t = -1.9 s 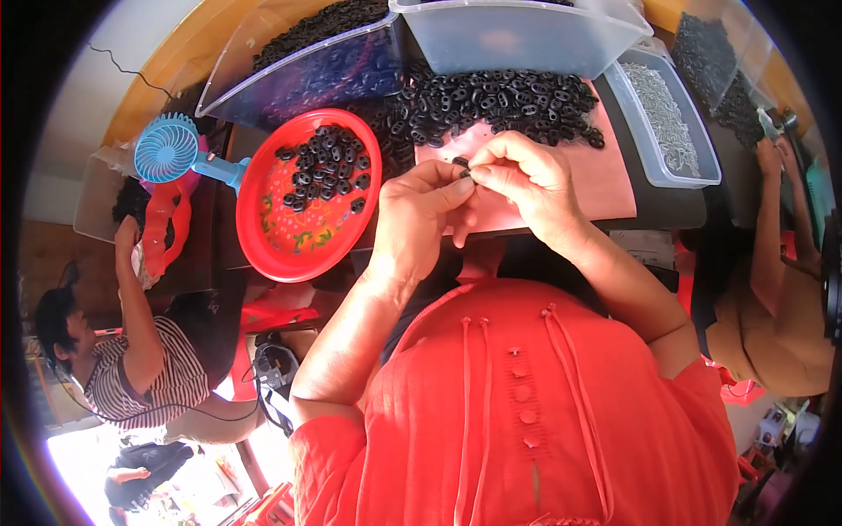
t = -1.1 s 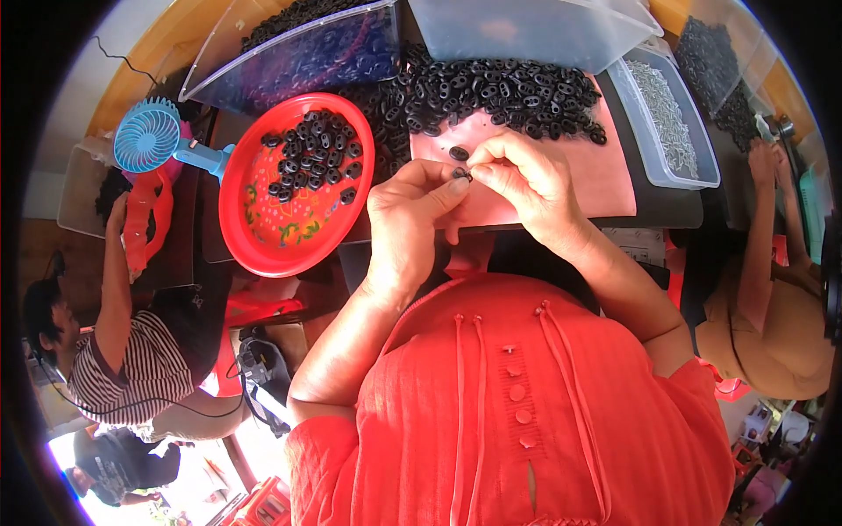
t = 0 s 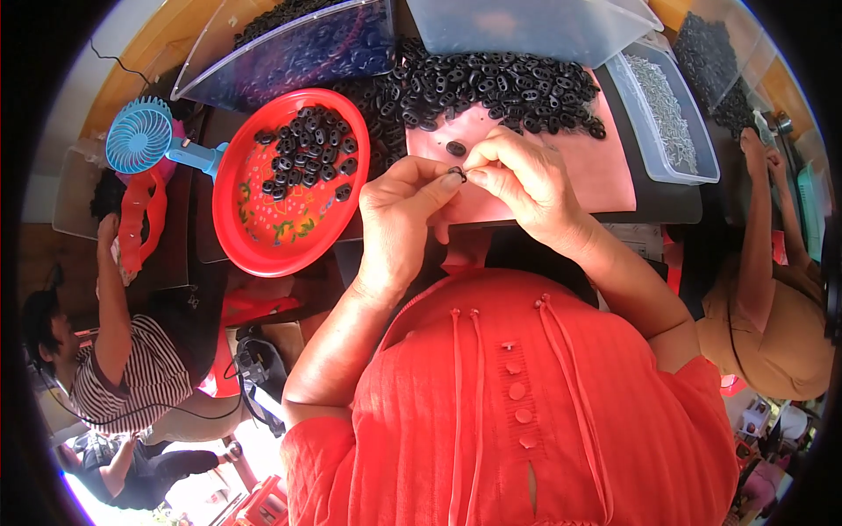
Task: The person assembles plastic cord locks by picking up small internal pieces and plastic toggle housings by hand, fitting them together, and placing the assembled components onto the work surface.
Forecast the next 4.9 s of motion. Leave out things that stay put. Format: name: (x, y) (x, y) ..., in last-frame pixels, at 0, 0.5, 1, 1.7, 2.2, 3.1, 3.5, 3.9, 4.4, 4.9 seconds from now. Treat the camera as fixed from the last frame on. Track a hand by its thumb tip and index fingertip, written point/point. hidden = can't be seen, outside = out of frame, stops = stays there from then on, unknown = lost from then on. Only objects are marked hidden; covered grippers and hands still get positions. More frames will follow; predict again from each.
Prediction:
small black cord lock insert: (457, 174) (449, 178) (453, 175) (453, 178) (454, 178) (401, 103) (424, 107) (442, 142) (448, 148) (456, 158)
black oval cord lock housing: (455, 149) (455, 149) (455, 149) (455, 149) (455, 149) hidden hidden (473, 124) hidden hidden
left hand: (450, 175)/(455, 178) (451, 182)/(454, 183) (449, 178)/(454, 182) (450, 179)/(453, 183) (451, 181)/(454, 184) (390, 108)/(399, 105) (414, 112)/(435, 112) (431, 142)/(441, 146) (438, 150)/(450, 157) (448, 158)/(453, 163)
right hand: (474, 173)/(481, 166) (463, 179)/(470, 179) (467, 174)/(475, 168) (470, 176)/(479, 172) (466, 178)/(475, 174) (451, 175)/(448, 163) (440, 189)/(446, 169) (474, 111)/(470, 107) (473, 135)/(473, 128) (465, 142)/(469, 138)

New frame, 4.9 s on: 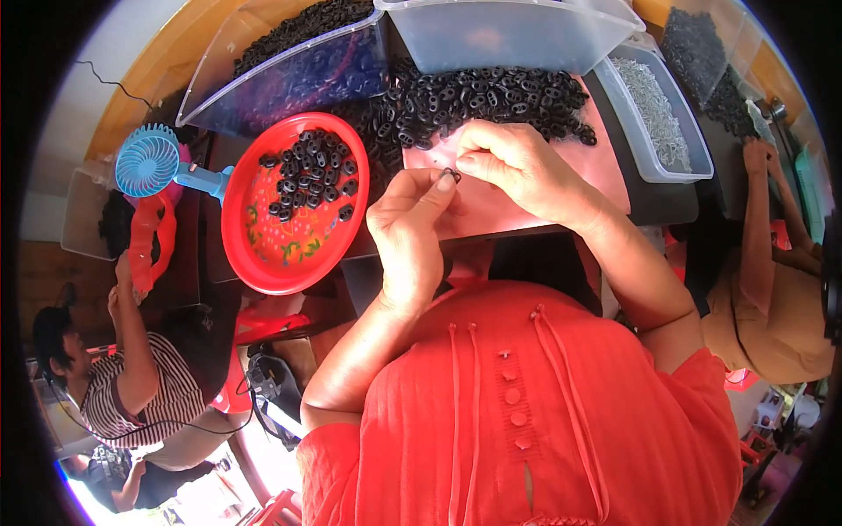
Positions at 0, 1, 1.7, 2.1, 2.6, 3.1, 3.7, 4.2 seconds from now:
small black cord lock insert: (451, 175) (448, 179) (445, 176) (449, 178) (451, 174) (466, 191) (474, 198) (478, 202)
black oval cord lock housing: hidden hidden hidden (470, 157) (456, 168) (468, 182) (474, 191) (477, 196)
left hand: (443, 176)/(448, 180) (440, 178)/(447, 183) (435, 176)/(443, 182) (441, 178)/(446, 185) (444, 178)/(449, 184) (471, 199)/(459, 171) (486, 211)/(471, 179) (492, 212)/(475, 179)
right hand: (459, 159)/(463, 155) (488, 160)/(491, 155) (489, 167)/(487, 161) (476, 154)/(478, 154) (461, 168)/(460, 165) (473, 169)/(464, 157) (484, 183)/(487, 194) (487, 180)/(487, 190)

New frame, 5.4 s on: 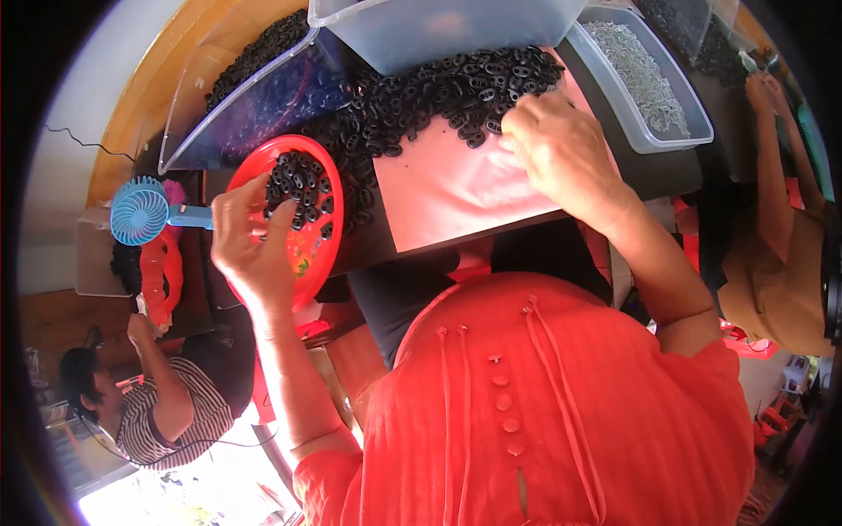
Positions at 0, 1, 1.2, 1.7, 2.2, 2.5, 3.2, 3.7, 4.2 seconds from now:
small black cord lock insert: hidden hidden hidden hidden (430, 176) (448, 180) (441, 183) stops
left hand: (294, 201)/(277, 180) (455, 158)/(464, 168) (457, 166)/(461, 180) (422, 177)/(430, 167) (440, 186)/(426, 181) (447, 185)/(446, 179) (435, 183)/(436, 184) (440, 182)/(443, 181) (439, 187)/(439, 187)
right hand: (499, 143)/(512, 138) (484, 160)/(486, 149) (483, 167)/(490, 160) (501, 154)/(507, 146) unknown

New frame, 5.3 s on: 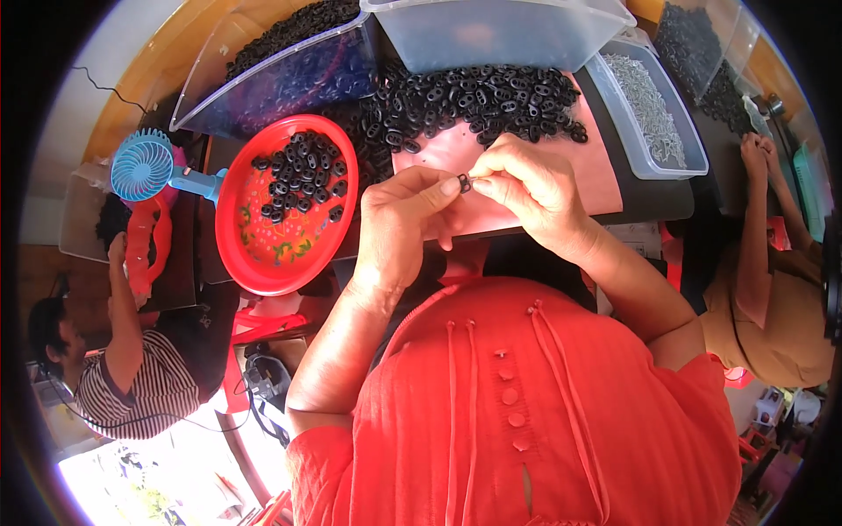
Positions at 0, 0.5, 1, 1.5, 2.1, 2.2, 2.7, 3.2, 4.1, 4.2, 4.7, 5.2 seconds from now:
small black cord lock insert: (464, 183) (463, 196) (442, 191) (439, 188) (442, 197) (440, 193) (428, 188) (418, 181) (418, 180) (422, 181) (423, 184) (429, 183)
left hand: (447, 179)/(456, 184) (451, 189)/(454, 191) (438, 192)/(444, 196) (435, 189)/(438, 193) (440, 199)/(441, 204) (436, 195)/(440, 200) (418, 188)/(423, 190) (408, 184)/(417, 185) (412, 181)/(420, 185) (414, 182)/(420, 186) (416, 181)/(422, 189) (420, 183)/(424, 194)
right hand: (480, 179)/(487, 172) (463, 213)/(476, 207) (454, 188)/(464, 187) (430, 152)/(442, 154) (460, 144)/(460, 138) (457, 146)/(456, 139) (435, 166)/(433, 160) (435, 171)/(429, 163) (424, 168)/(435, 164) (424, 167)/(442, 166) (427, 173)/(442, 169) (435, 168)/(445, 164)

